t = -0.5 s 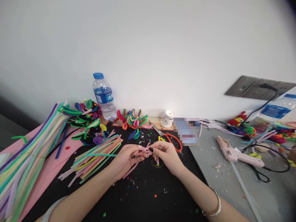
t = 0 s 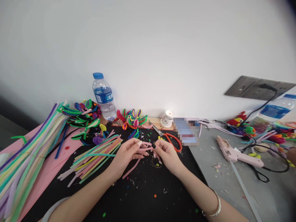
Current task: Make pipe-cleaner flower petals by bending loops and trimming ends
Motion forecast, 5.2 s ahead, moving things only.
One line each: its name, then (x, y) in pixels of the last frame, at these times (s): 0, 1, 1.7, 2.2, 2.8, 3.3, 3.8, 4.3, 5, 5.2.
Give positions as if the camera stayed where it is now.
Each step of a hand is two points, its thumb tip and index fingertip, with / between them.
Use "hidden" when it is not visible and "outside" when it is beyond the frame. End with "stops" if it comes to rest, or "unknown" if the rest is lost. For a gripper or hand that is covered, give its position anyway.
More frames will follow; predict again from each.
pink pipe-cleaner petal: (146, 147) (148, 147) (133, 141) (124, 131) (138, 138) (140, 143) (140, 141) hidden hidden hidden
pink pipe cleaner: (131, 169) (131, 169) (137, 161) (140, 164) (146, 148) (146, 148) (139, 144) (140, 148) (144, 158) (148, 164)
left hand: (143, 142)/(145, 144) (144, 147)/(144, 146) (133, 136)/(136, 146) (127, 133)/(130, 129) (140, 143)/(142, 133) (138, 140)/(144, 132) (138, 141)/(145, 141) (144, 147)/(145, 158) (147, 153)/(141, 165) (150, 163)/(138, 171)
right hand: (153, 145)/(156, 152) (154, 144)/(157, 151) (148, 156)/(142, 156) (147, 161)/(148, 161) (152, 151)/(149, 153) (154, 151)/(150, 151) (152, 151)/(149, 150) (152, 150)/(153, 147) (158, 143)/(158, 147) (154, 151)/(156, 153)

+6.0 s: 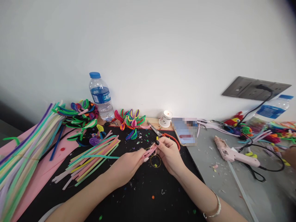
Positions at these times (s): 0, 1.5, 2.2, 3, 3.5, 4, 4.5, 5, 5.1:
pink pipe cleaner: (148, 154) (148, 148) (146, 144) (151, 158) (151, 158) (149, 167) (148, 163) (151, 163) (152, 162)
left hand: (146, 157)/(148, 160) (142, 150)/(144, 157) (140, 147)/(142, 157) (146, 156)/(141, 168) (145, 157)/(143, 167) (145, 161)/(143, 173) (146, 159)/(143, 169) (147, 156)/(143, 168) (146, 156)/(140, 169)
right hand: (157, 143)/(159, 146) (158, 140)/(159, 143) (156, 141)/(157, 139) (149, 157)/(146, 155) (149, 159)/(149, 160) (147, 162)/(148, 167) (146, 157)/(148, 166) (146, 153)/(151, 162) (147, 154)/(150, 161)

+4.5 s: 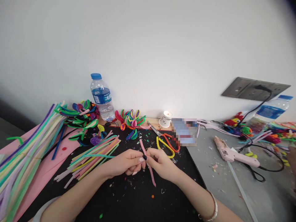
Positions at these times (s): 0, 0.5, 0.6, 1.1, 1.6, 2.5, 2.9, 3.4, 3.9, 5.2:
pink pipe-cleaner petal: hidden hidden hidden hidden hidden (142, 146) (143, 150) (144, 147) (140, 156) (140, 148)
pink pipe cleaner: (148, 163) (151, 162) (152, 161) (150, 155) (149, 151) hidden hidden hidden hidden hidden
left hand: (145, 158)/(143, 168) (147, 155)/(143, 167) (146, 156)/(140, 168) (144, 152)/(143, 162) (147, 157)/(145, 168) (144, 149)/(149, 148) (144, 149)/(147, 145) (139, 151)/(146, 142) (142, 151)/(138, 155) (141, 145)/(140, 148)
right hand: (146, 157)/(148, 166) (146, 153)/(151, 162) (146, 154)/(150, 161) (149, 156)/(145, 147) (149, 155)/(150, 163) (153, 146)/(155, 147) (148, 152)/(149, 157) (153, 149)/(155, 153) (150, 153)/(153, 156) (157, 144)/(159, 150)

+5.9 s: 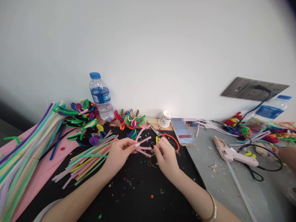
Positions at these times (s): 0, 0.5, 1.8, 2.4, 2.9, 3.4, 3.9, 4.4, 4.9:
pink pipe-cleaner petal: (142, 146) (146, 157) (145, 151) (146, 153) (143, 145) (144, 144) (147, 147) (147, 150) (146, 151)
left hand: (139, 143)/(139, 146) (145, 156)/(144, 158) (142, 150)/(142, 151) (142, 151)/(143, 154) (139, 143)/(139, 142) (140, 144)/(139, 144) (142, 150)/(143, 150) (143, 152)/(143, 151) (142, 152)/(146, 149)
right hand: (156, 145)/(158, 154) (157, 140)/(157, 149) (156, 140)/(159, 149) (156, 145)/(160, 150) (153, 145)/(154, 147) (149, 148)/(149, 151) (152, 143)/(152, 145) (152, 143)/(153, 146) (150, 146)/(153, 150)

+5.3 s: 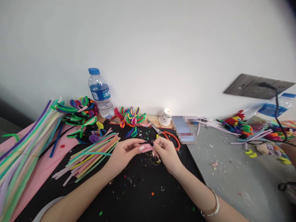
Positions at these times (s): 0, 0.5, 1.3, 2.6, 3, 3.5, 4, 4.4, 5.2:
pink pipe-cleaner petal: (146, 148) (145, 147) (147, 145) (146, 156) (146, 157) (148, 161) (147, 158) (147, 157) (145, 147)
left hand: (143, 147)/(145, 142) (139, 142)/(141, 140) (141, 146)/(143, 144) (143, 154)/(140, 164) (143, 156)/(141, 167) (149, 160)/(145, 175) (147, 156)/(144, 169) (143, 156)/(142, 167) (142, 148)/(142, 160)
right hand: (152, 143)/(155, 149) (152, 142)/(155, 148) (153, 140)/(155, 146) (149, 151)/(153, 160) (149, 151)/(152, 159) (151, 155)/(155, 165) (149, 149)/(153, 159) (149, 152)/(154, 158) (166, 142)/(166, 135)

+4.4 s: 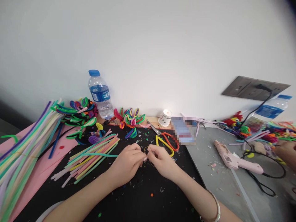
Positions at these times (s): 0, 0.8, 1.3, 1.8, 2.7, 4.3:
pink pipe-cleaner petal: (146, 158) (144, 148) (131, 135) (130, 134) (131, 137) hidden
scissors with red and yellow handles: (162, 135) (161, 134) (162, 133) (152, 145) (152, 146) (145, 168)
left hand: (142, 157)/(141, 168) (142, 149)/(141, 161) (129, 138)/(132, 145) (127, 137)/(129, 145) (129, 140)/(131, 148) unknown
right hand: (148, 153)/(153, 159) (165, 143)/(165, 136) (162, 139)/(168, 141) (151, 154)/(158, 148) (149, 156)/(159, 151) (147, 171)/(152, 160)

